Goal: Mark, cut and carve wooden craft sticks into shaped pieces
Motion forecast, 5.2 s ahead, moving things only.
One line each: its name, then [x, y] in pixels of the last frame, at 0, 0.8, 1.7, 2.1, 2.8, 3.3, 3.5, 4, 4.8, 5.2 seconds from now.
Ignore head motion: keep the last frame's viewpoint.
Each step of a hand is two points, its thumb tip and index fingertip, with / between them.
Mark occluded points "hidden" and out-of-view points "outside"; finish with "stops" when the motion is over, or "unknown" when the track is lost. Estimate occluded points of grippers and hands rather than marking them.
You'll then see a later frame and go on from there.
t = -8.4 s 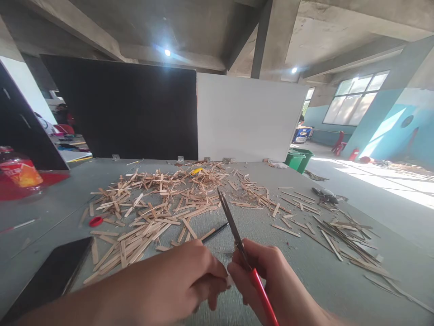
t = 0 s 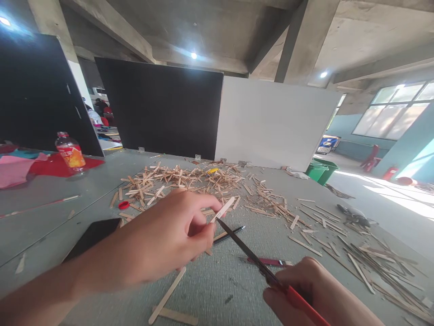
scissors with red and yellow handles: hidden hidden [271, 265] [283, 236] [286, 233] stops
purple craft knife: [270, 263] [270, 263] [270, 263] [270, 263] [266, 228] [248, 230] [250, 230] [253, 235] [255, 233] [251, 231]
short marked wooden craft stick: [221, 211] [222, 205] [221, 197] [217, 211] [233, 244] [228, 225] [227, 222] [230, 224] [231, 227] [231, 227]
left hand: [214, 233]/[222, 222] [215, 216]/[225, 213] [212, 194]/[215, 209] [225, 214]/[219, 216] [246, 248]/[236, 255] [232, 232]/[228, 236] [232, 231]/[224, 247] [232, 234]/[224, 250] [228, 236]/[221, 252] [229, 236]/[220, 253]

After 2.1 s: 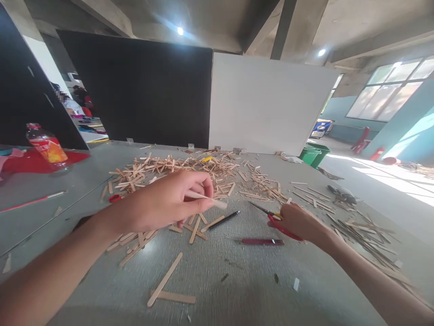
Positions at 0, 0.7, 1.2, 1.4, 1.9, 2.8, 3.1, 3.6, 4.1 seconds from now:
purple craft knife: [260, 242] [251, 219] [238, 236] [240, 234] [241, 237] [238, 235] [234, 231] [246, 226] [245, 232]
short marked wooden craft stick: [206, 199] [226, 230] [221, 212] [221, 210] [223, 211] [224, 214] [225, 214] [218, 209] [223, 210]
left hand: [214, 202]/[208, 205] [239, 233]/[229, 240] [225, 219]/[222, 223] [225, 217]/[218, 233] [226, 220]/[218, 236] [221, 223]/[215, 238] [223, 223]/[215, 238] [221, 218]/[216, 236] [227, 219]/[224, 232]
right hand: [270, 220]/[286, 229] [254, 227]/[254, 234] [239, 237]/[230, 227] [239, 235]/[230, 226] [240, 235]/[231, 227] [241, 238]/[231, 228] [243, 243]/[232, 229] [242, 229]/[247, 241] [242, 231]/[236, 231]

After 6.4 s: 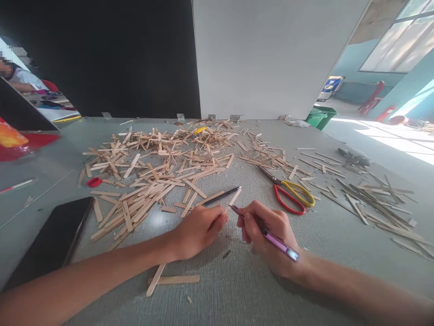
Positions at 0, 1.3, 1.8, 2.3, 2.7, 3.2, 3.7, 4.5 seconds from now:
purple craft knife: [267, 235] [268, 231] [269, 229] [249, 234] [249, 218] [252, 236] [257, 233] [258, 215]
short marked wooden craft stick: [233, 201] [234, 202] [233, 201] [224, 190] [227, 192] [229, 198] [233, 201] [224, 197]
left hand: [228, 215]/[214, 229] [228, 216]/[219, 230] [228, 216]/[219, 232] [221, 205]/[214, 221] [218, 208]/[219, 219] [221, 215]/[217, 228] [222, 217]/[216, 231] [223, 213]/[223, 201]
right hand: [243, 217]/[240, 228] [241, 218]/[243, 234] [243, 217]/[242, 232] [234, 217]/[226, 213] [233, 207]/[242, 232] [236, 213]/[236, 230] [229, 217]/[238, 236] [241, 189]/[246, 206]

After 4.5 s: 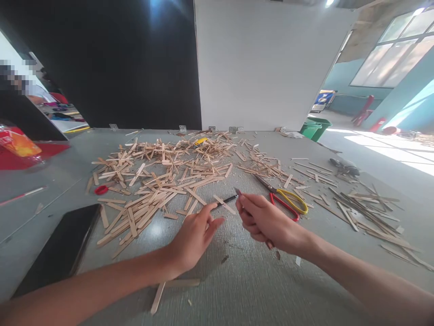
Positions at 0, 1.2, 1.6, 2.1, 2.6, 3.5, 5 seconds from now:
purple craft knife: [254, 220] [237, 215] [236, 213] [238, 209] [239, 207] [246, 220] [247, 214]
left hand: [222, 218]/[223, 207] [218, 237]/[235, 224] [214, 238]/[235, 225] [220, 228]/[201, 245] [222, 222]/[199, 236] [215, 238]/[237, 211] [227, 234]/[214, 252]
right hand: [239, 196]/[243, 211] [232, 210]/[233, 223] [231, 210]/[234, 224] [232, 204]/[233, 219] [232, 203]/[233, 218] [233, 222]/[241, 230] [236, 213]/[236, 215]

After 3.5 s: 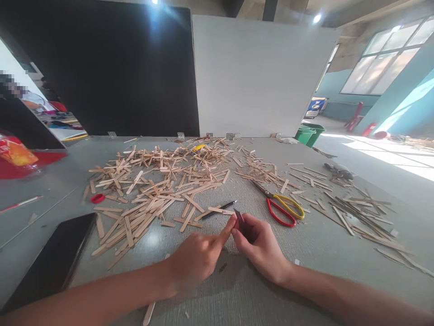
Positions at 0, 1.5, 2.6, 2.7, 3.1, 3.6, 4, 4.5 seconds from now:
short marked wooden craft stick: [221, 211] [221, 211] [221, 211] [221, 211] [220, 212] [236, 214] stops
left hand: [213, 246]/[234, 218] [224, 242]/[212, 260] [219, 245]/[233, 219] [219, 244]/[233, 219] [219, 254]/[231, 251] [222, 257]/[228, 257] [215, 244]/[229, 238] unknown
right hand: [230, 229]/[238, 237] [234, 220]/[233, 222] [236, 220]/[231, 207] [236, 219]/[231, 207] [237, 222]/[228, 222] [239, 221]/[231, 203] stops

